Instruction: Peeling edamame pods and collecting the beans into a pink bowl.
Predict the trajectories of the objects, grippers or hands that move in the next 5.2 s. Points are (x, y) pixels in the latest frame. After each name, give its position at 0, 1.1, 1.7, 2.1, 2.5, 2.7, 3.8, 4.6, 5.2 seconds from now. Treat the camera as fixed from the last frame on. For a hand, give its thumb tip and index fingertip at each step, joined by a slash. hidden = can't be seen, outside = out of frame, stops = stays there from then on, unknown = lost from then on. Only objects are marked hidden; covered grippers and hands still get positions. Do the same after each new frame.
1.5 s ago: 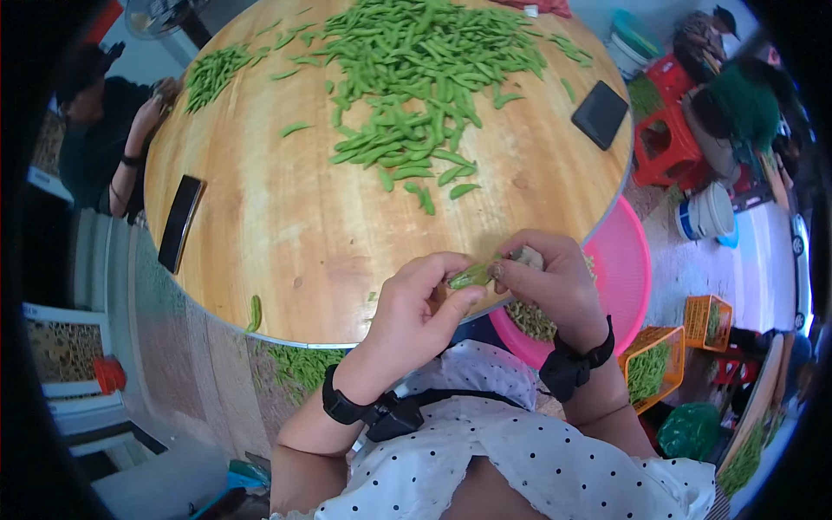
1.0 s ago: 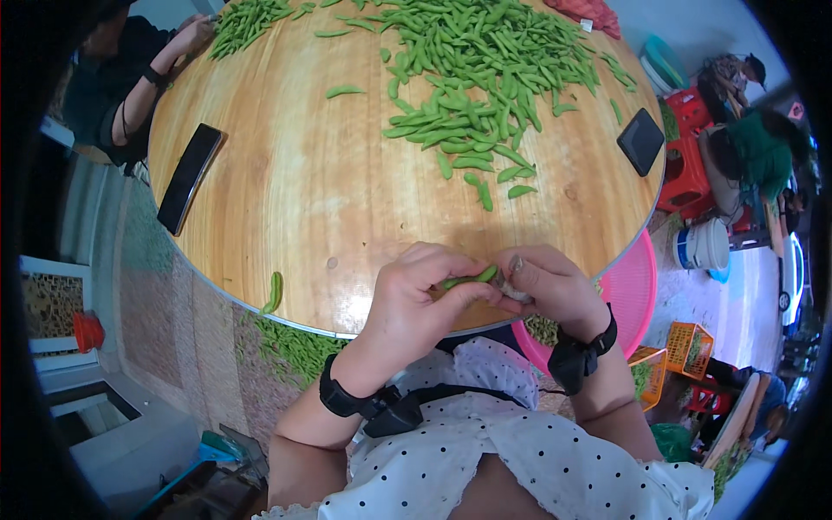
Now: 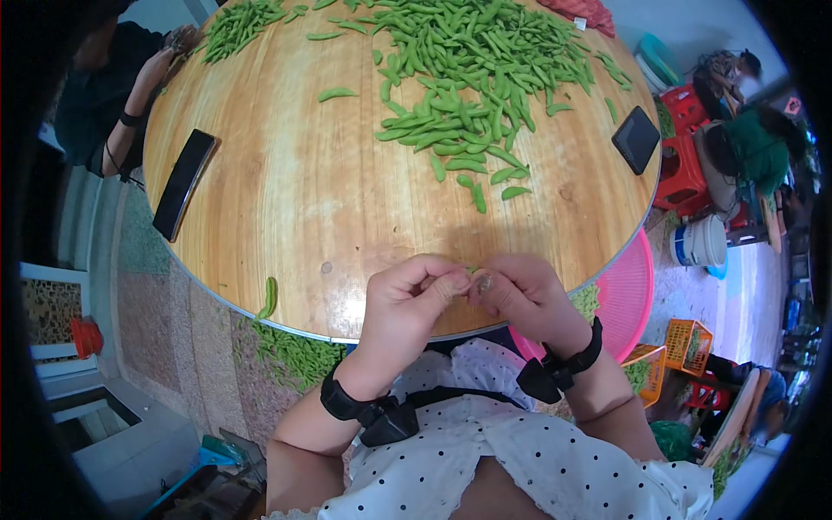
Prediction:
green edamame pod: (515, 192) (515, 192) (517, 222) (504, 258) (478, 268) (477, 270) (489, 265) (502, 298) hidden
left hand: (465, 282)/(467, 273) (366, 323)/(361, 297) (511, 217)/(510, 209) (491, 270)/(494, 250) (471, 283)/(468, 266) (473, 282)/(467, 266) (476, 271)/(479, 271) (493, 303)/(494, 302) (453, 236)/(447, 220)
right hand: (482, 279)/(467, 289) (623, 331)/(621, 315) (593, 259)/(572, 268) (528, 247)/(506, 274) (506, 254)/(490, 285) (497, 258)/(488, 287) (496, 280)/(502, 281) (499, 310)/(500, 301) (623, 316)/(621, 302)

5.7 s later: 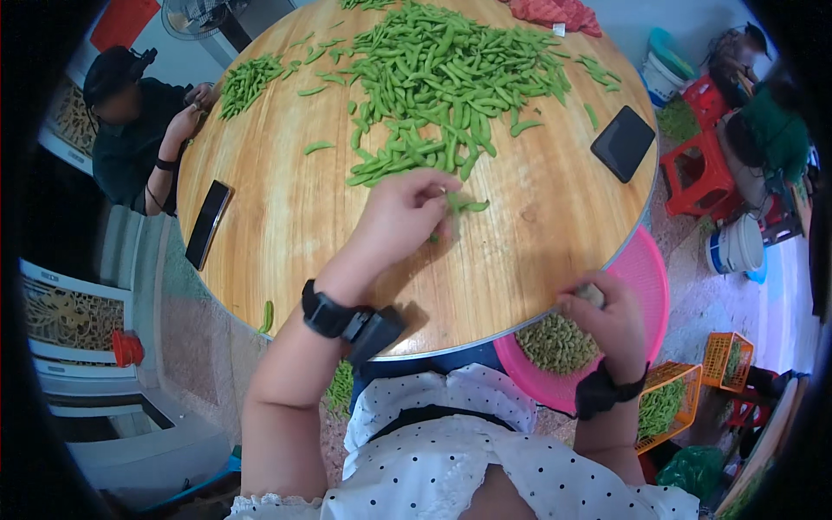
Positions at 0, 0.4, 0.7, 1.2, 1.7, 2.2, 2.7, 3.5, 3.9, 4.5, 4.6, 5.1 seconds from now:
green edamame pod: (452, 204) (430, 257) (415, 280) (409, 281) (416, 275) (430, 289) (449, 291) (413, 304) hidden hidden hidden hidden
short green edamame pod: (455, 205) (455, 205) (455, 205) (455, 205) (455, 205) (455, 205) (455, 205) (455, 205) (455, 205) (453, 254) (444, 252) (418, 246)
short green edamame pod: (477, 207) (477, 207) (477, 207) (477, 207) (477, 207) (477, 207) (477, 207) (477, 207) (477, 207) (444, 233) (430, 240) (398, 260)
left hand: (448, 206)/(458, 195) (433, 270)/(436, 252) (416, 301)/(420, 283) (406, 304)/(402, 289) (402, 289)/(414, 288) (416, 294)/(421, 297) (439, 294)/(442, 295) (393, 309)/(395, 296) (434, 237)/(416, 236) (437, 251)/(438, 243) (428, 256)/(429, 248) (382, 253)/(380, 233)
right hand: (564, 304)/(565, 292) (457, 263)/(444, 283) (429, 277)/(426, 299) (417, 283)/(422, 301) (420, 287)/(424, 300) (435, 298)/(447, 281) (465, 284)/(461, 278) (513, 299)/(512, 287) (606, 335)/(612, 324) (464, 273)/(464, 286) (459, 260)/(460, 275) (429, 256)/(433, 251)

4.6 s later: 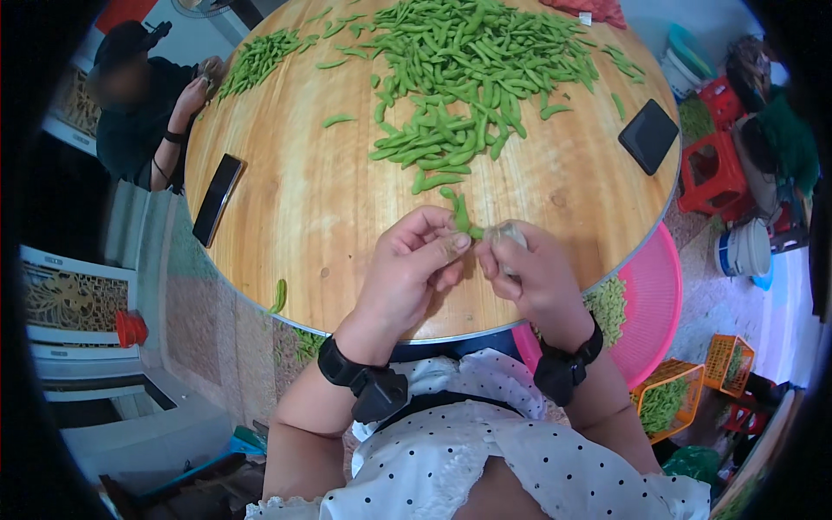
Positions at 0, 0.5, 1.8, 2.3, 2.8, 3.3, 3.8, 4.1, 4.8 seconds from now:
short green edamame pod: (476, 233) (446, 226) (445, 267) (452, 263) (462, 291) (486, 292) (399, 356) hidden hidden
short green edamame pod: (462, 220) (424, 239) (424, 239) (424, 239) (424, 239) (424, 239) (424, 239) (420, 242) (430, 256)
left hand: (459, 236)/(460, 227) (408, 231)/(405, 211) (439, 281)/(437, 271) (436, 267)/(448, 266) (450, 292)/(454, 297) (475, 303)/(478, 305) (392, 355)/(389, 342) (418, 249)/(411, 230) (442, 262)/(450, 255)
right hand: (492, 242)/(491, 257) (458, 236)/(462, 232) (457, 253)/(447, 284) (460, 269)/(460, 281) (455, 309)/(477, 297) (494, 305)/(502, 281) (594, 320)/(596, 302) (622, 315)/(629, 296) (454, 269)/(450, 270)

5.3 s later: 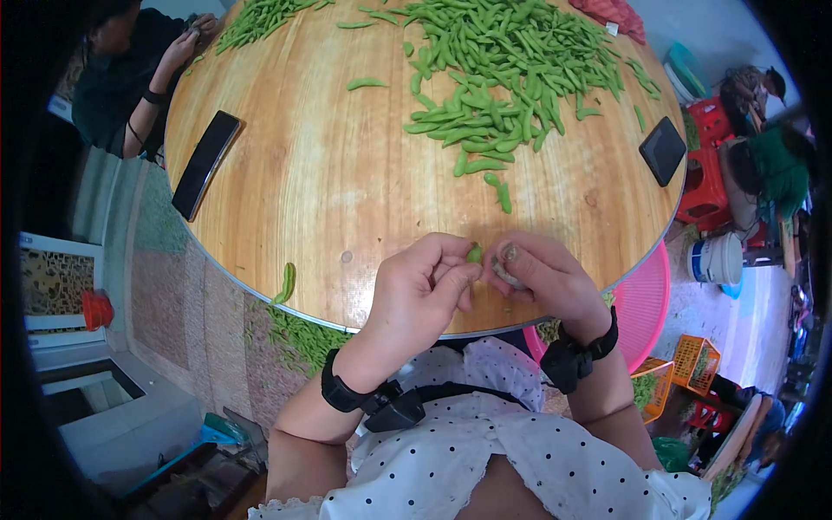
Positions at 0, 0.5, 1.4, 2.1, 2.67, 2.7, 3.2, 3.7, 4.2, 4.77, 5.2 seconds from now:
short green edamame pod: (474, 253) (484, 262) (486, 288) hidden hidden hidden hidden hidden hidden hidden hidden
green edamame pod: (367, 83) (367, 83) (367, 83) (367, 83) (398, 115) (411, 125) (498, 244) (494, 244) (499, 238) (491, 251) (512, 256)
left hand: (468, 266)/(474, 255) (476, 271)/(478, 261) (486, 279)/(498, 276) (350, 137)/(344, 121) (390, 127)/(390, 121) (409, 141)/(413, 135) (491, 267)/(494, 257) (486, 267)/(480, 257) (490, 261)/(488, 249) (480, 247)/(487, 257) (505, 265)/(502, 272)
right hand: (506, 249)/(491, 276) (496, 251)/(489, 281) (495, 288)/(506, 285) (651, 317)/(650, 302) (626, 267)/(618, 261) (621, 261)/(609, 258) (518, 251)/(506, 272) (512, 253)/(504, 272) (509, 247)/(504, 264) (510, 262)/(520, 256) (513, 273)/(506, 255)

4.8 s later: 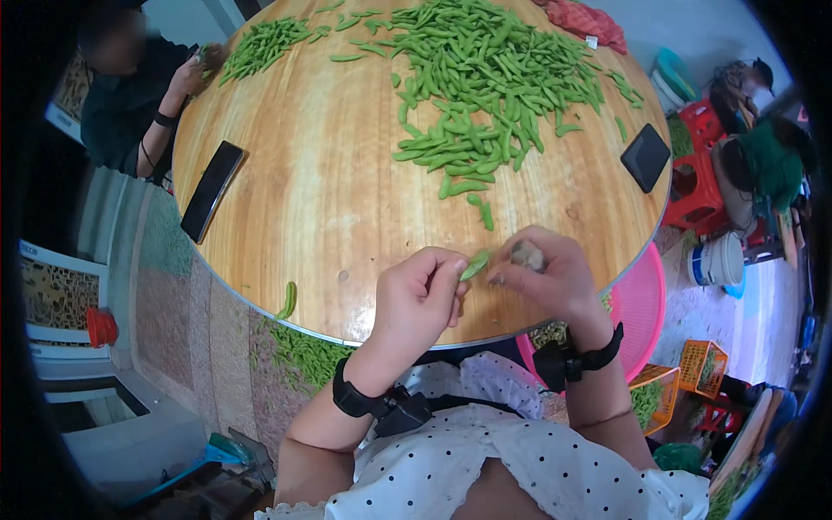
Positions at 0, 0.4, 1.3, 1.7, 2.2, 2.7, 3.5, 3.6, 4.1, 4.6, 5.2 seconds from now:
green edamame pod: (474, 265) (498, 269) (512, 256) (515, 270) (417, 338) hidden hidden hidden hidden hidden hidden
green edamame pod: hidden hidden hidden hidden hidden hidden (492, 240) (488, 242) (486, 255) (494, 248) (499, 258)
left hand: (463, 262)/(471, 271) (488, 278)/(487, 285) (500, 265)/(498, 245) (510, 276)/(510, 251) (399, 324)/(392, 316) (397, 122)/(382, 118) (489, 259)/(488, 240) (486, 268)/(485, 249) (476, 274)/(481, 259) (482, 272)/(484, 256) (482, 263)/(489, 262)
right hand: (492, 274)/(502, 269) (497, 285)/(490, 269) (511, 274)/(515, 270) (519, 288)/(513, 280) (620, 291)/(622, 288) (639, 303)/(641, 296) (503, 252)/(503, 249) (506, 251)/(500, 258) (503, 256)/(493, 276) (501, 256)/(496, 270) (507, 270)/(521, 268)

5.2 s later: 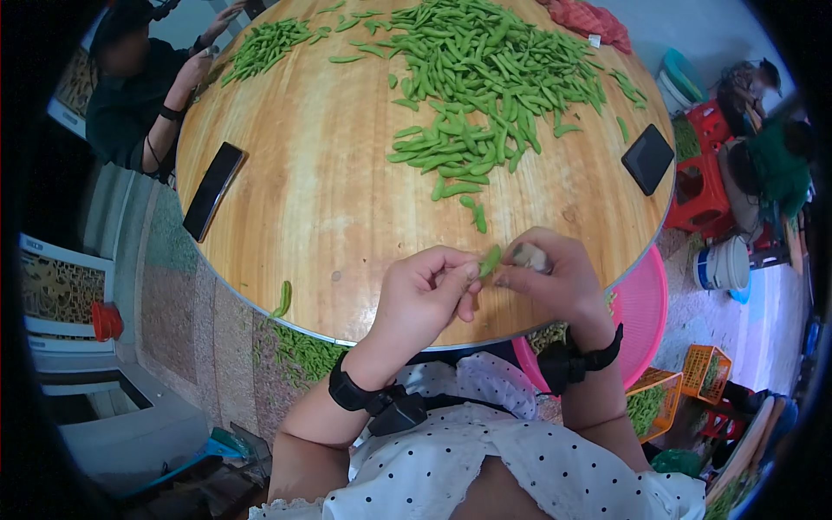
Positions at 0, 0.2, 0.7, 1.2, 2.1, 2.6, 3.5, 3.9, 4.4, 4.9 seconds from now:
green edamame pod: (489, 261) (504, 259) (519, 262) (536, 293) (498, 285) (493, 292) hidden hidden hidden hidden
green edamame pod: hidden hidden hidden hidden hidden hidden hidden hidden (498, 219) (492, 256)
left hand: (472, 266)/(479, 265) (482, 270)/(491, 270) (505, 275)/(509, 268) (528, 299)/(534, 285) (496, 291)/(498, 277) (484, 274)/(495, 280) (368, 315)/(351, 304) (466, 134)/(461, 127) (493, 240)/(494, 230) (484, 281)/(485, 261)
right hand: (497, 274)/(512, 272) (493, 277)/(506, 273) (546, 271)/(550, 264) (556, 294)/(559, 289) (519, 285)/(511, 311) (508, 303)/(521, 300) (632, 344)/(637, 340) (629, 318)/(632, 313) (546, 242)/(525, 260) (512, 260)/(504, 283)

